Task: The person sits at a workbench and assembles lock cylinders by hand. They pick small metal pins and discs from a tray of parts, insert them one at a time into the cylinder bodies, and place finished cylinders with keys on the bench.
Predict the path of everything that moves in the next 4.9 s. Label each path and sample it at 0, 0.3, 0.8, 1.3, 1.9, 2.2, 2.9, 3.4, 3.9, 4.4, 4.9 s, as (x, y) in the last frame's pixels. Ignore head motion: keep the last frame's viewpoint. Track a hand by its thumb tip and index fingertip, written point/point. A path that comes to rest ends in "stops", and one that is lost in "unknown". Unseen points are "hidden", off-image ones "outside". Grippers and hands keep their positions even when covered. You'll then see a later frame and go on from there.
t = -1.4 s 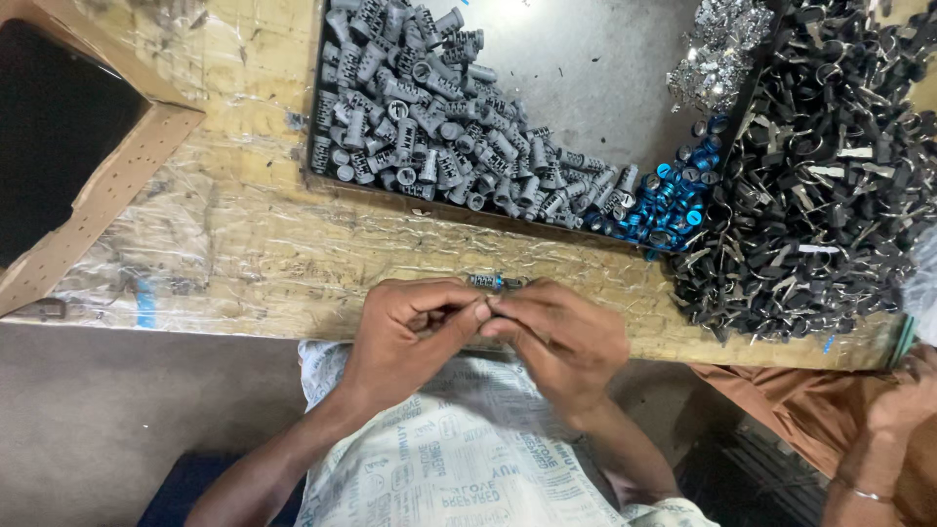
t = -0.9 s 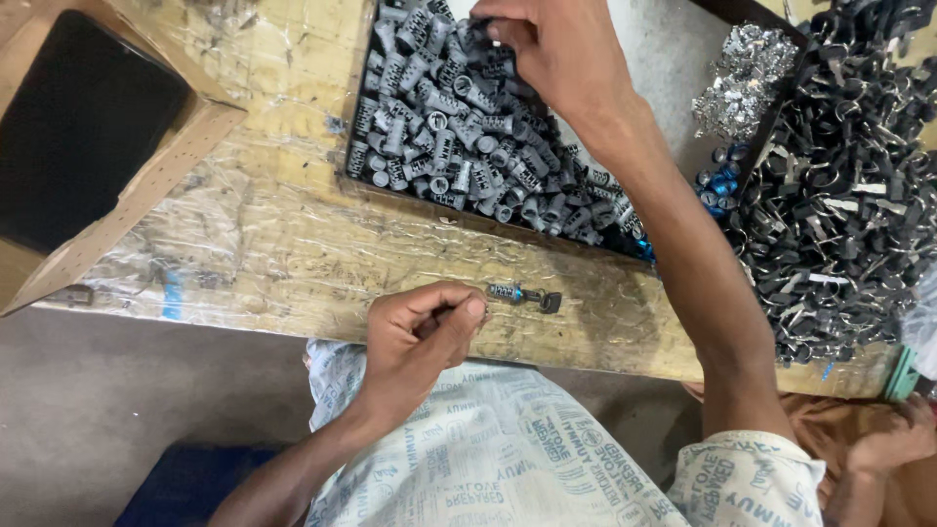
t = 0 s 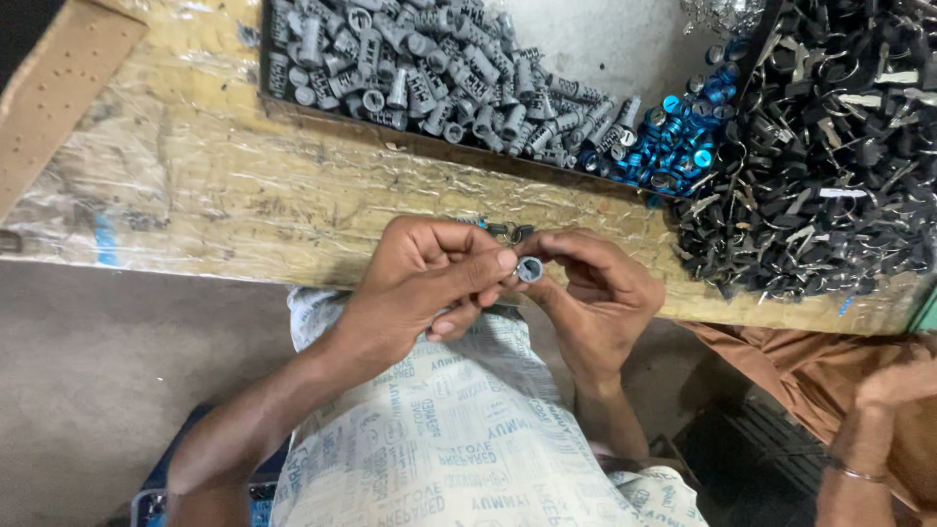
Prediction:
gray lock cylinder with blue cap and black keys: (498, 228) (498, 228) (498, 228) (498, 228) (498, 228) (498, 228) (498, 228) (498, 228) (498, 228) (528, 238) (500, 252)
gray lock cylinder body: (529, 269) (510, 266) (497, 283) (484, 294) (425, 248) (425, 237) (485, 255) (480, 317) (451, 252) (460, 262) (452, 275)
blue metal cylinder cap: hidden hidden hidden hidden hidden hidden (496, 248) (475, 247) (455, 246) (463, 258) (455, 271)
left hand: (499, 256)/(508, 284) (491, 257)/(499, 269) (476, 278)/(464, 296) (494, 307)/(480, 280) (420, 246)/(418, 236) (418, 234)/(421, 223) (476, 261)/(480, 255) (493, 307)/(492, 275) (461, 256)/(468, 240) (463, 261)/(473, 254) (458, 277)/(467, 264)
right hand: (526, 279)/(546, 245) (506, 280)/(523, 250) (493, 293)/(508, 266) (476, 310)/(500, 283) (720, 71)/(737, 61) (673, 81)/(654, 55) (512, 255)/(514, 247) (469, 353)/(505, 299) (512, 266)/(540, 220) (540, 247)/(534, 242) (514, 277)/(532, 262)

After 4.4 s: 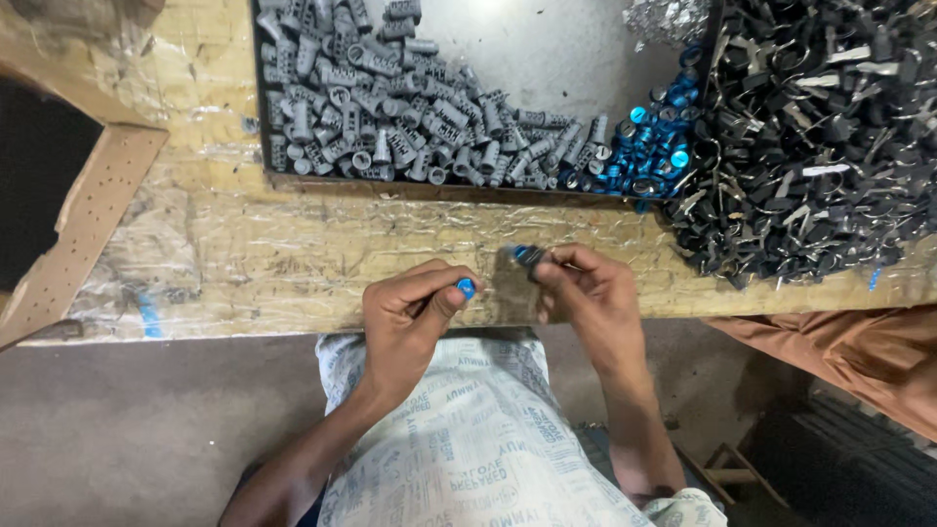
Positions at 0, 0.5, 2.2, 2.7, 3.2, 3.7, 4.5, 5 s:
gray lock cylinder with blue cap and black keys: (527, 259) (490, 278) hidden hidden hidden hidden hidden hidden
small silver metal disc: hidden hidden hidden (478, 291) hidden hidden hidden (470, 261)
left hand: (465, 290)/(475, 282) (460, 305)/(468, 292) (460, 266)/(474, 277) (463, 294)/(479, 288) (418, 256)/(427, 259) (440, 262)/(449, 267) (433, 262)/(443, 269) (453, 268)/(464, 275)
right hand: (541, 265)/(535, 262) (511, 298)/(525, 282) unknown

